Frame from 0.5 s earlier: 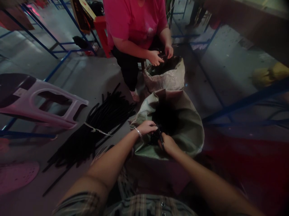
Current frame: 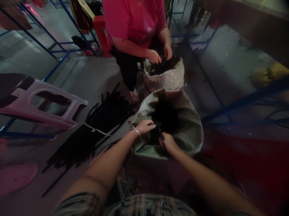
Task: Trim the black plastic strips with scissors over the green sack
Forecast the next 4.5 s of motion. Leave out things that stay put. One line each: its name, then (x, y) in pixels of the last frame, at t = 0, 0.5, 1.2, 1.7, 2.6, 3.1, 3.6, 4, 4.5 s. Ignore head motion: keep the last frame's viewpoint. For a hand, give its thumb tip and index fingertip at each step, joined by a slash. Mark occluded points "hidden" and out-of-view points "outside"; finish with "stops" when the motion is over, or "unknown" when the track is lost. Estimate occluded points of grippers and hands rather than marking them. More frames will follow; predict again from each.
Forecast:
right hand: (160, 139)/(161, 140) (161, 137)/(161, 139) (159, 140)/(160, 139) (160, 138)/(160, 140) (159, 139)/(159, 138) (160, 139)/(160, 138) (160, 139)/(160, 141) (160, 139)/(160, 141) (155, 132)/(155, 133)

